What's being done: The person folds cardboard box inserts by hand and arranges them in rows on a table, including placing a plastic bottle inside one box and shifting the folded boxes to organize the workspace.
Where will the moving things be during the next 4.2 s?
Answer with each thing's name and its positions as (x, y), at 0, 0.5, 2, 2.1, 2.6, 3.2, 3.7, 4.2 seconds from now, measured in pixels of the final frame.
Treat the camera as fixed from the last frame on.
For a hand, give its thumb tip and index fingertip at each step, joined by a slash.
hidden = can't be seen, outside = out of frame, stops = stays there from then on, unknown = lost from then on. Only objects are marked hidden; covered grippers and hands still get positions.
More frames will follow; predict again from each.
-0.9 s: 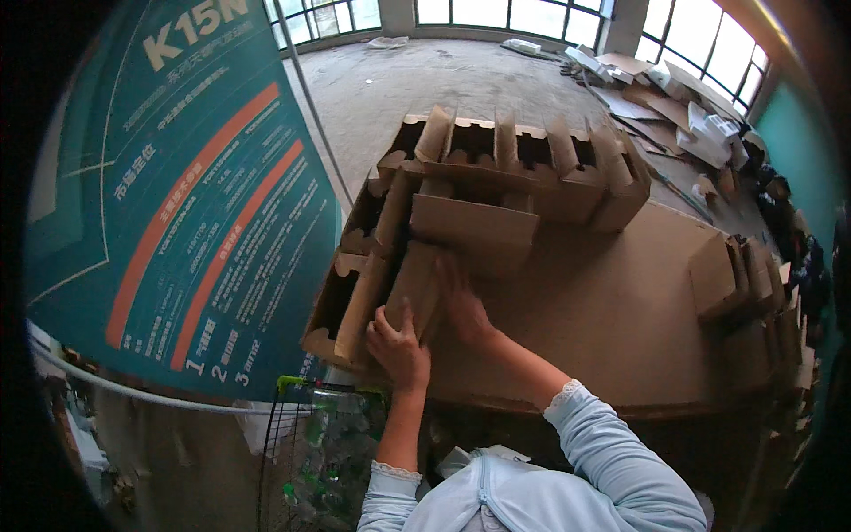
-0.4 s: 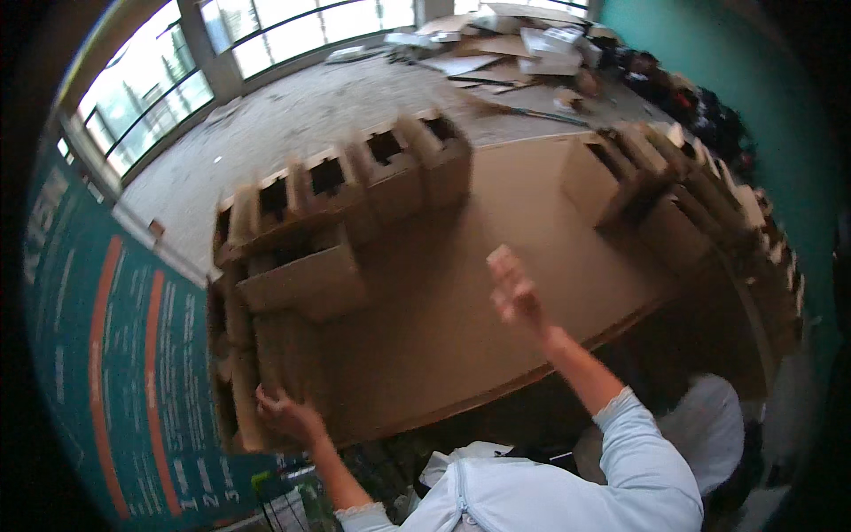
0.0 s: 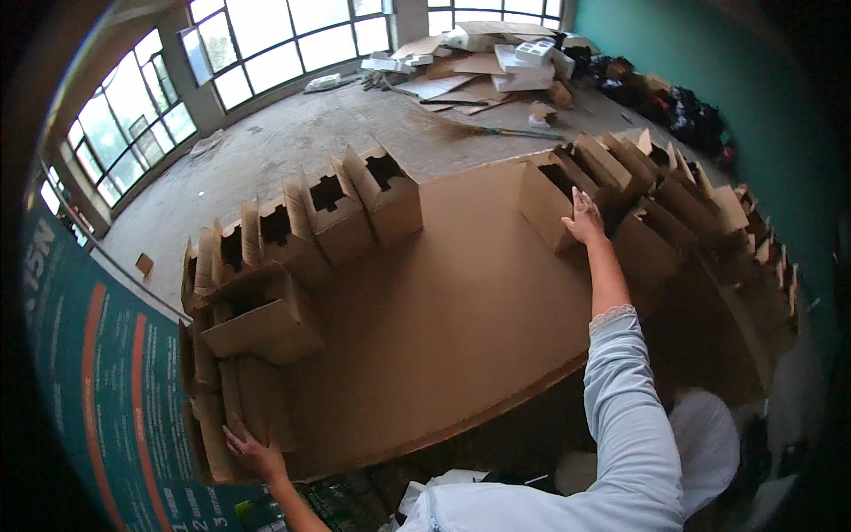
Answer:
brown cardboard box: (549, 202) (502, 231) (356, 411) (352, 412) (375, 409) (335, 423) (345, 425) (333, 395)
left hand: (264, 433)/(233, 418) outside (329, 530)/outside outside (339, 456)/(298, 409) (324, 444)/(290, 416) (339, 442)/(322, 407) (349, 438)/(319, 414)
right hand: (564, 220)/(574, 188) (523, 263)/(526, 258) (422, 432)/(407, 429) (418, 432)/(405, 432) (416, 429)/(406, 432) (391, 423)/(383, 403) (385, 426)/(349, 393) (354, 370)/(353, 347)

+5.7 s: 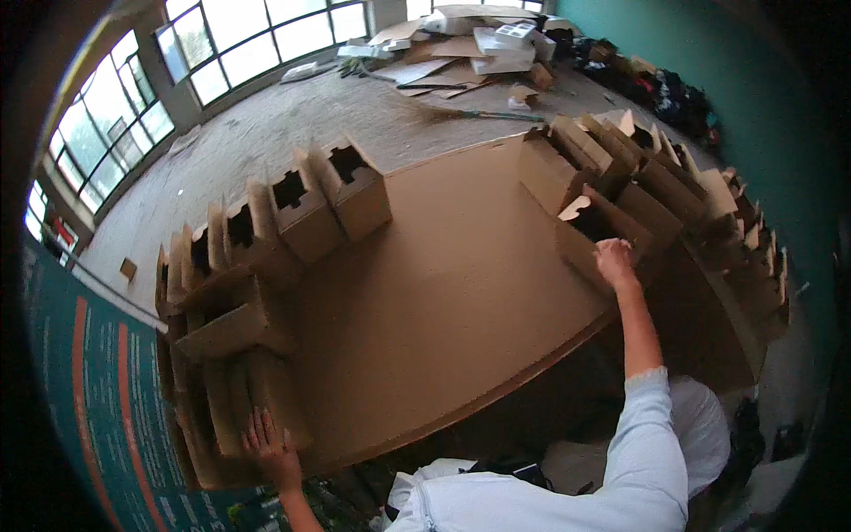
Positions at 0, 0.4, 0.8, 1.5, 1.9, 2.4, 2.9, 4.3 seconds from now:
brown cardboard box: (273, 399) (252, 405) stops
brown cardboard box: (598, 237) (384, 341) (345, 415) (351, 397) (355, 399) (352, 399) (341, 406) (330, 414)
left hand: (283, 437)/(264, 415) (268, 462)/(249, 447) outside (330, 517)/(322, 523) (320, 517)/(314, 523) (312, 508)/(307, 516) outside (314, 433)/(287, 411)
right hand: (597, 255)/(600, 252) (438, 375)/(429, 370) (406, 431)/(396, 427) (412, 416)/(399, 408) (415, 420)/(397, 410) (410, 421)/(393, 410) (402, 419)/(393, 407) (385, 402)/(366, 363)

